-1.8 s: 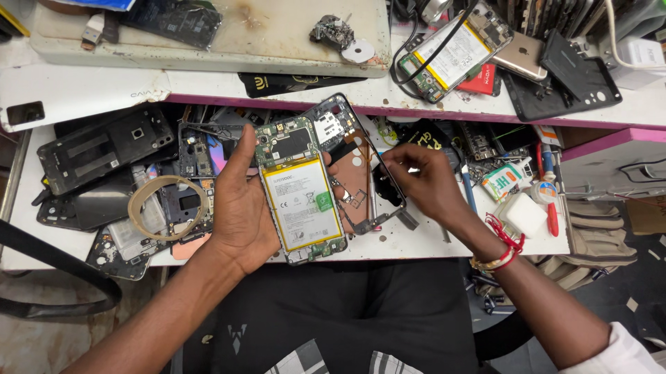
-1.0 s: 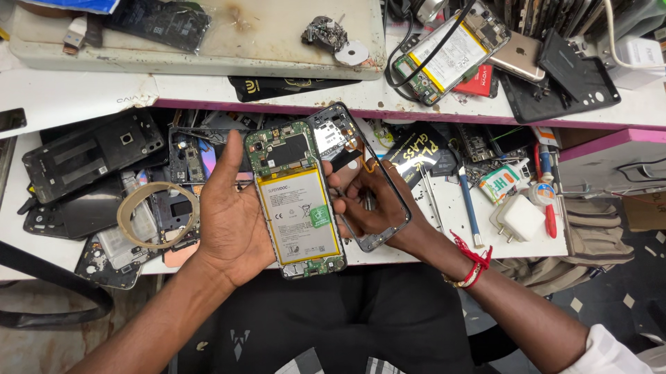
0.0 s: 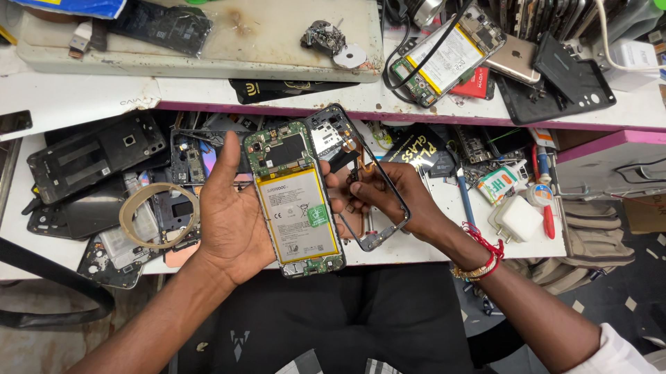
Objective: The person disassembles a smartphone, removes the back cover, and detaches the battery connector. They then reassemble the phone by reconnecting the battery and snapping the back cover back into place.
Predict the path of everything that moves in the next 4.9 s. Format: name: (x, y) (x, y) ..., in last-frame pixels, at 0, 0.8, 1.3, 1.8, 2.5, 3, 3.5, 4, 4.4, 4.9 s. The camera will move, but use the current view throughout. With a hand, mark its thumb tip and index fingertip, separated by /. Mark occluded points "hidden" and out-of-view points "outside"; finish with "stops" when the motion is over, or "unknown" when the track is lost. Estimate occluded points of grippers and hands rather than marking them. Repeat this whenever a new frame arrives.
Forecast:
opened smartphone with yellow-edged battery: (295, 199) (297, 199) (297, 201) (299, 207) (305, 212) (300, 210) stops
dark plastic phone back frame: (358, 177) (361, 177) (361, 179) (359, 186) (358, 220) (345, 213) (345, 212) (346, 212) (347, 209) (349, 206)
small black phone board cover: (354, 182) (357, 183) (356, 187) (375, 176) (372, 207) (364, 227) (357, 246) (332, 265) (328, 265) (325, 269)
left hand: (219, 136)/(327, 166) (224, 136)/(330, 169) (224, 136)/(329, 171) (230, 141)/(331, 176) (239, 148)/(332, 180) (237, 146)/(322, 168) (239, 151)/(320, 170) (236, 149)/(322, 172) stops
right hand: (354, 188)/(352, 192) (364, 182)/(347, 177) (367, 186)/(361, 181) (387, 176)/(383, 172) (380, 216)/(382, 202) (357, 266)/(370, 248) (349, 277)/(334, 217) (356, 240)/(360, 239) (343, 256)/(350, 255) (336, 262)/(350, 251)

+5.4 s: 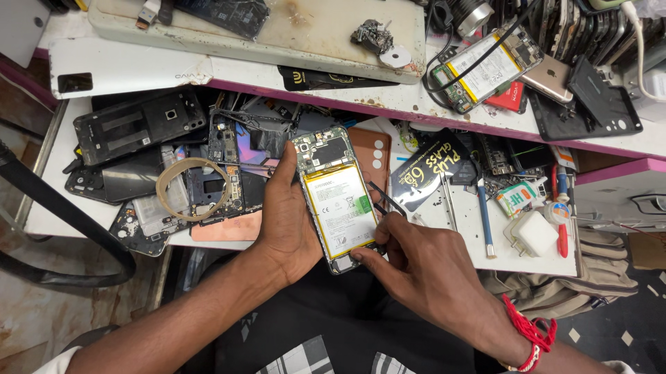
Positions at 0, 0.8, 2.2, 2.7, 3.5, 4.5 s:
dark plastic phone back frame: (387, 202) (393, 213) (395, 221) (393, 216) stops
small black phone board cover: (351, 261) (360, 259) stops
left hand: (282, 138)/(362, 168) (281, 142)/(362, 161) (285, 151)/(359, 169) (285, 158)/(358, 172) stops
right hand: (360, 256)/(384, 246) (377, 254)/(364, 263) (367, 260)/(354, 256) (358, 274)/(352, 247) (348, 277)/(352, 248) (352, 276)/(347, 237)

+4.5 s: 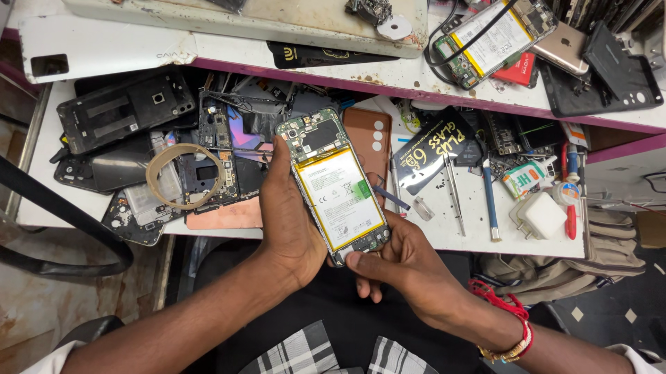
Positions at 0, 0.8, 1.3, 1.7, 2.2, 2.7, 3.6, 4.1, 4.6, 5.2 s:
opened smartphone with yellow-edged battery: (333, 187) (330, 182) (332, 179) (341, 182) (350, 189) (350, 190) (352, 205) (347, 198) (352, 209) (357, 217)
dark plastic phone back frame: (390, 197) (391, 194) (394, 193) (398, 195) (408, 188) (406, 153) (410, 149) (393, 174) (361, 194) (363, 200)
small black phone board cover: (361, 246) (355, 244) (352, 246) (358, 248) (363, 259) (363, 260) (377, 264) (371, 261) hidden hidden
left hand: (270, 139)/(350, 153) (267, 133)/(347, 142) (270, 125)/(348, 141) (284, 123)/(362, 148) (294, 124)/(378, 147) (294, 126)/(380, 155) (294, 141)/(378, 154) (288, 136)/(372, 153) (296, 143)/(379, 172) (307, 155)/(385, 174)
right hand: (348, 261)/(343, 221) (369, 229)/(346, 227) (373, 234)/(348, 237) (430, 194)/(433, 192) (402, 220)/(402, 161) (414, 208)/(425, 146) (424, 212)/(470, 146) (408, 238)/(391, 195) (349, 291)/(366, 232) (346, 260)/(385, 174)

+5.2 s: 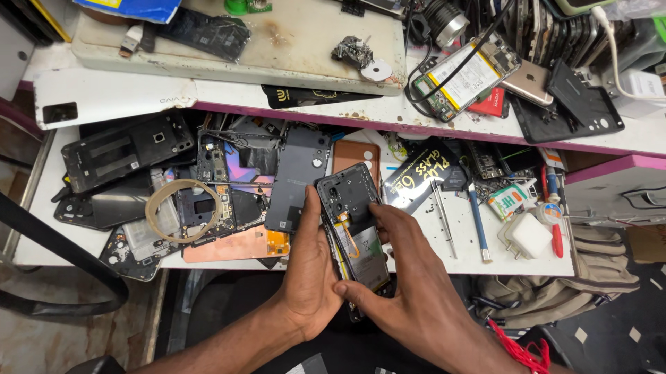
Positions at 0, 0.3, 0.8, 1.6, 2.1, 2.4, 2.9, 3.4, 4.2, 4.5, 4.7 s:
opened smartphone with yellow-edged battery: (352, 247) (348, 250) (349, 250) (353, 254) (353, 255) (354, 254) (355, 258) stops
dark plastic phone back frame: (357, 231) (359, 233) (367, 236) (370, 230) (373, 227) (374, 224) (369, 231) stops
left hand: (304, 191)/(376, 206) (303, 192)/(367, 203) (307, 197)/(368, 209) (317, 202)/(371, 213) (318, 202)/(371, 215) (319, 203)/(372, 217) (317, 209)/(373, 218) (320, 210)/(374, 225) stops
right hand: (343, 289)/(376, 206) (355, 282)/(364, 221) (376, 272)/(363, 229) (385, 266)/(360, 222) (390, 261)/(360, 224) (390, 261)/(355, 225) (379, 262)/(361, 220) (381, 264)/(354, 232) stops

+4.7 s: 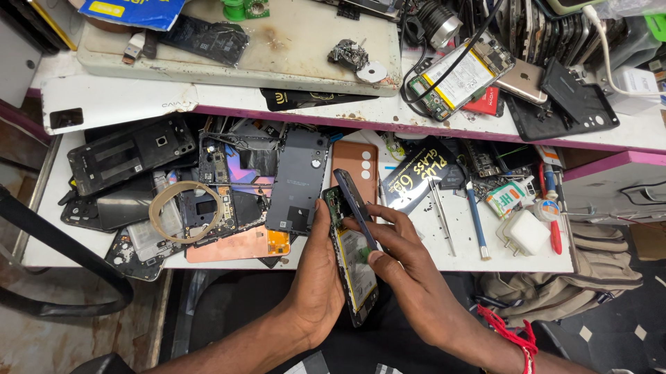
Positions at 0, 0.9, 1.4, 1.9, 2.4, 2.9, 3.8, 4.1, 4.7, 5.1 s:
dark plastic phone back frame: (364, 231) (362, 235) (359, 240) (355, 237) (351, 239) (347, 242) (347, 247) (348, 246) (354, 249) (356, 253)
left hand: (315, 207)/(369, 219) (317, 210)/(366, 222) (318, 207)/(366, 218) (312, 202)/(365, 211) (303, 200)/(365, 208) (300, 195)/(368, 210) (311, 198)/(361, 211) (310, 197)/(371, 220) (315, 203)/(363, 209) (323, 206)/(375, 225)
right hand: (374, 257)/(348, 227) (370, 261)/(345, 231) (366, 270)/(346, 235) (352, 275)/(357, 216) (339, 284)/(356, 215) (345, 284)/(366, 208) (347, 283)/(354, 217) (349, 280)/(354, 219) (344, 281)/(350, 248) (348, 278)/(350, 259)

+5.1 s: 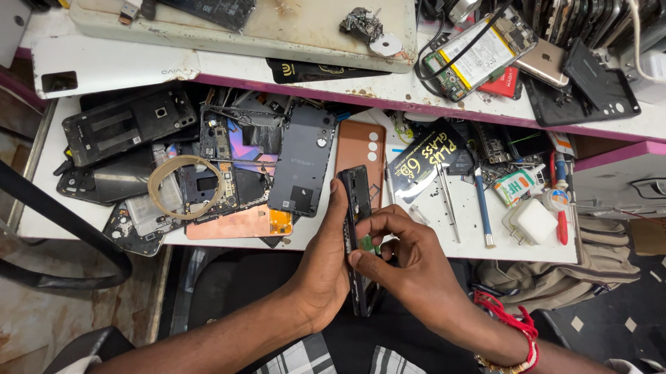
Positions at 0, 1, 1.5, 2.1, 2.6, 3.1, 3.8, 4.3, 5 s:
opened smartphone with yellow-edged battery: (360, 241) (360, 244) (359, 244) (371, 261) (387, 260) (403, 238) (423, 224) (415, 204) (425, 203)
dark plastic phone back frame: (362, 237) (362, 239) (361, 241) (373, 259) (389, 258) (404, 236) (424, 224) (415, 204) (425, 203)
left hand: (330, 188)/(382, 209) (330, 188)/(374, 199) (326, 189)/(376, 206) (349, 200)/(399, 222) (415, 260)/(412, 255) (408, 249)/(414, 235) (414, 248)/(417, 217) (400, 222)/(407, 213) (395, 226)/(408, 200)
right hand: (353, 262)/(355, 243) (352, 259)/(354, 245) (356, 257)/(353, 237) (364, 263)/(374, 195) (412, 206)/(404, 214) (429, 199)/(420, 199) (468, 186)/(457, 192) (470, 166)/(463, 169) (499, 156)/(484, 167)

